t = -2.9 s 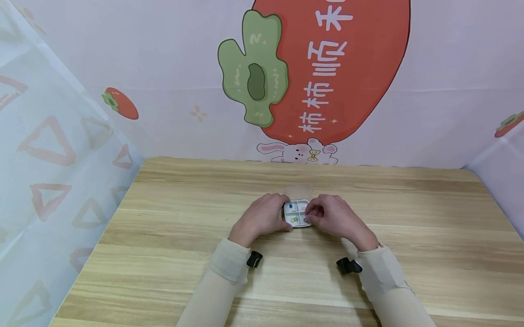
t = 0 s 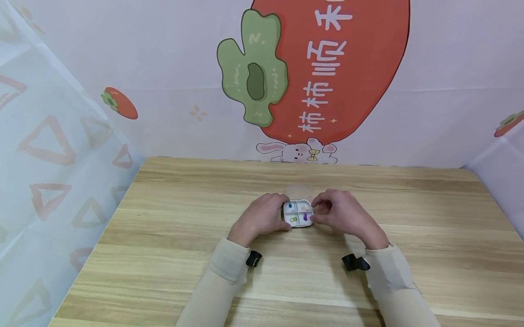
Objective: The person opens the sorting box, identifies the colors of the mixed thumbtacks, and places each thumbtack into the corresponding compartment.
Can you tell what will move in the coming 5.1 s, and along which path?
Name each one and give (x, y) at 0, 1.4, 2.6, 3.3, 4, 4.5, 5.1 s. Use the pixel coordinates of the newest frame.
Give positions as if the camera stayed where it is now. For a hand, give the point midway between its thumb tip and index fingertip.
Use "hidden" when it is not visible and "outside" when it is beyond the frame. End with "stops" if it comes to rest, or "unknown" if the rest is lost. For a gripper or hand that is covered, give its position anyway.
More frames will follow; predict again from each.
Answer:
right hand: (309, 215) (322, 210) (322, 205) (317, 205) (307, 190) (302, 191) (301, 193)

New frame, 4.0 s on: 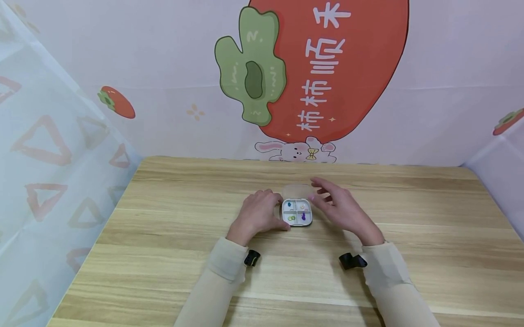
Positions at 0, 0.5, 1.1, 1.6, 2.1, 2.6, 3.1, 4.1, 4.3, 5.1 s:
right hand: (306, 189) (301, 190) (300, 192) (300, 196) (299, 205) (300, 208) (299, 215) stops

